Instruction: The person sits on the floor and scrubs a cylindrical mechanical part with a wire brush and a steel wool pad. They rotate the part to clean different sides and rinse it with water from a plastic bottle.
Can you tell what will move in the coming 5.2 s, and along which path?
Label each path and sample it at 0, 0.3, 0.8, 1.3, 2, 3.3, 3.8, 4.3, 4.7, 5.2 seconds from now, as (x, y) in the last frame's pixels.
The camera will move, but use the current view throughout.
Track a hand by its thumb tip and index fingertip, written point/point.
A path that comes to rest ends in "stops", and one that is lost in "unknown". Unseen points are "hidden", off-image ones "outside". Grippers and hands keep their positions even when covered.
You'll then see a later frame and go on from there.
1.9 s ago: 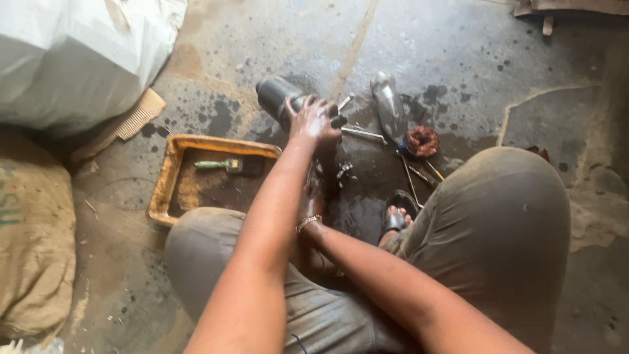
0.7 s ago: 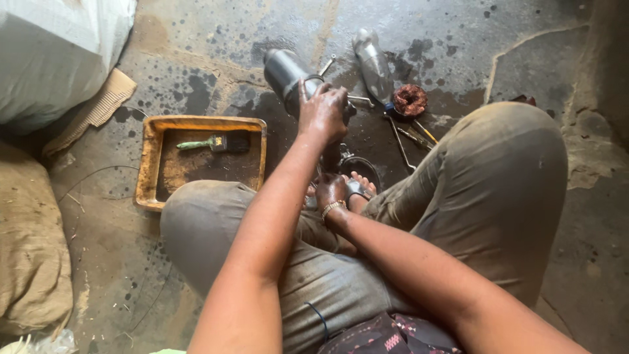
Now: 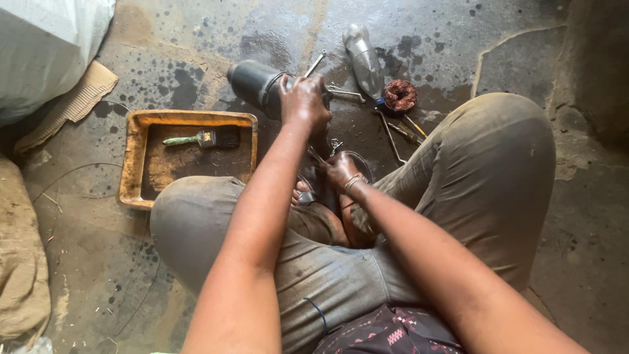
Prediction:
dark metal cylindrical assembly with flange and bracket: (300, 110) (299, 119) (286, 127) (285, 130) (292, 134) (343, 91) (369, 97) (318, 101) (259, 96) (209, 99)
silver ring spanner: (318, 159) (330, 163) (326, 171) (317, 169) (330, 155) hidden hidden hidden hidden (285, 119)
left hand: (325, 111)/(325, 89) (319, 102)/(311, 90) (314, 96)/(299, 93) (304, 90)/(306, 99) (316, 118)/(313, 108) (253, 132)/(214, 123) (185, 151)/(143, 150) (362, 157)/(353, 109) (242, 83)/(254, 72) (205, 71)/(202, 75)
right hand: (321, 163)/(324, 166) (329, 166)/(333, 169) (324, 175)/(332, 178) (319, 168)/(332, 173) (334, 153)/(348, 144) (396, 50)/(373, 49) (390, 62)/(380, 28) (332, 127)/(337, 57) (314, 67)/(317, 55) (288, 122)/(298, 129)

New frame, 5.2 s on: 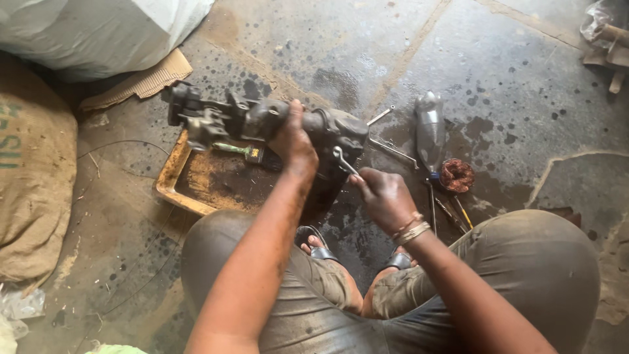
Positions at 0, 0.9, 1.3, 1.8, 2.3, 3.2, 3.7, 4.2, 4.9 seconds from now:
dark metal cylindrical assembly with flange and bracket: (285, 126) (313, 156) (325, 150) (398, 227) (407, 269) (397, 243) (401, 227) (409, 235) (393, 258)
silver ring spanner: (352, 170) (363, 168) (377, 168) (399, 241) (430, 343) (465, 237) (507, 256) (442, 332) (485, 299)
left hand: (293, 102)/(286, 102) (358, 134)/(351, 127) (370, 153)/(367, 131) (432, 221)/(435, 189) (456, 271)/(465, 235) (440, 268)/(433, 226) (441, 251)/(433, 227) (444, 261)/(433, 223) (436, 263)/(442, 241)
right hand: (354, 175)/(361, 182) (361, 170)/(358, 180) (375, 173)/(375, 193) (390, 291)/(390, 287) (424, 330)/(418, 316) (491, 226)/(492, 228) (546, 268)/(542, 268) (438, 347)/(433, 348) (521, 318)/(503, 310)

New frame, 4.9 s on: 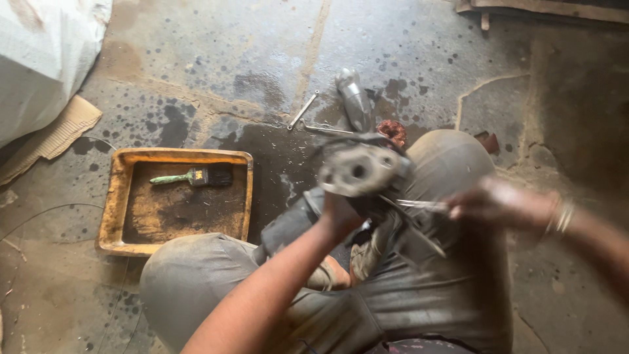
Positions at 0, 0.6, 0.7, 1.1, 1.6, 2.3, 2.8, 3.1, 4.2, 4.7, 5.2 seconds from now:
dark metal cylindrical assembly with flange and bracket: (349, 200) (339, 166) (331, 158) (278, 127) (220, 107) (223, 96) (205, 103) (212, 98) (249, 100) (239, 121) (198, 117)
silver ring spanner: (432, 206) (441, 206) (402, 223) (335, 179) (282, 138) (309, 119) (278, 141) (276, 139) (324, 68) (289, 97) (270, 123)
left hand: (385, 190)/(383, 168) (374, 169)/(354, 148) (363, 154)/(349, 142) (309, 120)/(257, 124) (250, 97)/(244, 94) (257, 85)/(239, 77) (238, 86)/(215, 74) (247, 88)/(229, 81) (284, 99)/(277, 79) (230, 106)/(237, 83) (203, 93)/(191, 95)
right hand: (462, 209)/(447, 210) (455, 229)/(452, 222) (414, 245)/(412, 239) (333, 204)/(336, 194) (290, 156)/(287, 156) (317, 116)/(323, 131) (284, 152)/(293, 167) (281, 149)/(290, 166) (325, 56)/(321, 62) (299, 89)/(298, 91) (277, 129)/(278, 124)

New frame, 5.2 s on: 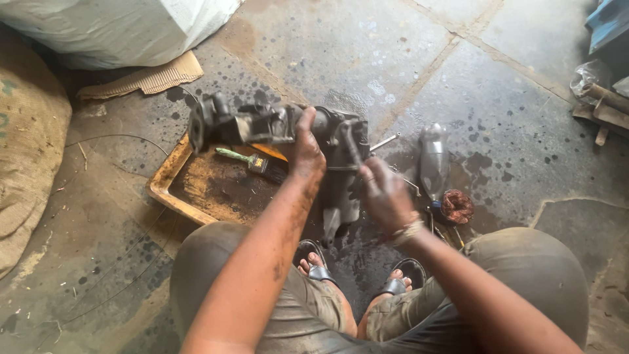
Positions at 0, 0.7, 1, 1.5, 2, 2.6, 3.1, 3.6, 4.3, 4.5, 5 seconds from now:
dark metal cylindrical assembly with flange and bracket: (295, 128) (306, 141) (319, 139) (321, 155) (321, 153) (316, 152) (319, 135) (373, 169) (314, 156) (330, 167) (317, 137)
silver ring spanner: (358, 160) (348, 165) (378, 165) hidden hidden (351, 166) (353, 158) (427, 102) (399, 133) (392, 141) (376, 160)
left hand: (310, 111)/(297, 108) (332, 135)/(323, 133) (345, 131)/(337, 116) (350, 142)/(343, 135) (348, 156)/(344, 155) (348, 141)/(345, 147) (348, 129)/(335, 120) (399, 187)/(395, 153) (343, 153)/(336, 145) (360, 172)/(355, 172) (358, 139)/(347, 126)
right hand: (362, 169)/(364, 164) (350, 175)/(347, 174) (386, 163)/(384, 167) (356, 161)/(352, 163) (353, 168)/(353, 165) (352, 167)/(347, 172) (356, 166)/(350, 164) (439, 102)/(433, 109) (355, 177)/(351, 176) (359, 182)/(360, 165) (384, 158)/(377, 156)

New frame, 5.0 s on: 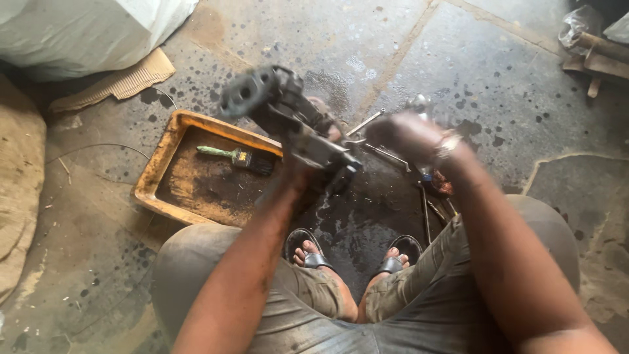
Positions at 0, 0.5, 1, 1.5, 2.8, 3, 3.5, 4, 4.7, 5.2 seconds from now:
dark metal cylindrical assembly with flange and bracket: (295, 126) (284, 134) (305, 139) (304, 130) (295, 134) (305, 136) (329, 154) (313, 128) (318, 136) (314, 134)
silver ring spanner: (361, 143) (340, 140) (344, 189) (374, 145) (350, 181) (354, 191) (361, 206) (420, 115) (364, 179) (352, 160)
left hand: (337, 124)/(326, 111) (323, 119)/(317, 118) (337, 136)/(334, 137) (335, 128)/(307, 114) (325, 122)/(316, 120) (334, 132)/(328, 138) (339, 133)/(328, 114) (349, 134)/(319, 105) (346, 132)/(338, 124) (340, 126)/(333, 126)
right hand: (369, 140)/(362, 138) (340, 153)/(338, 153) (337, 150)/(335, 156) (378, 138)/(368, 125) (338, 143)/(342, 153) (343, 141)/(342, 150) (338, 154)/(333, 146) (366, 133)/(363, 127) (347, 145)/(351, 142) (345, 152)/(347, 157)

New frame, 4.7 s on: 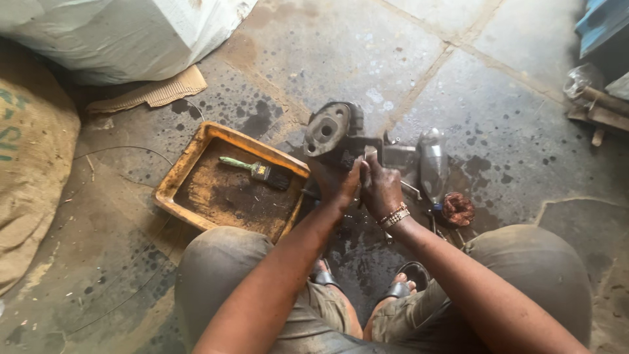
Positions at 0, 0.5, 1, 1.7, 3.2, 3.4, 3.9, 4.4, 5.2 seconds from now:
dark metal cylindrical assembly with flange and bracket: (337, 152) (335, 151) (332, 153) (328, 154) (329, 161) (339, 162) (321, 146) (328, 158) (322, 153)
silver ring spanner: (375, 197) (365, 179) (373, 198) (367, 195) (360, 202) (355, 210) (382, 174) (355, 201) (376, 148)
left hand: (364, 151)/(356, 144) (359, 145)/(352, 144) (357, 149)/(335, 140) (353, 150)/(336, 146) (356, 162)/(353, 164) (360, 154)/(349, 146) (350, 143)/(337, 137) (356, 154)/(342, 146) (344, 147)/(329, 140)
right hand: (362, 164)/(365, 162) (360, 171)/(360, 175) (355, 168)/(350, 173) (359, 171)/(362, 166) (357, 168)/(358, 167) (355, 168)/(355, 165) (376, 148)/(369, 141) (356, 166)/(357, 169) (369, 136)/(366, 138)

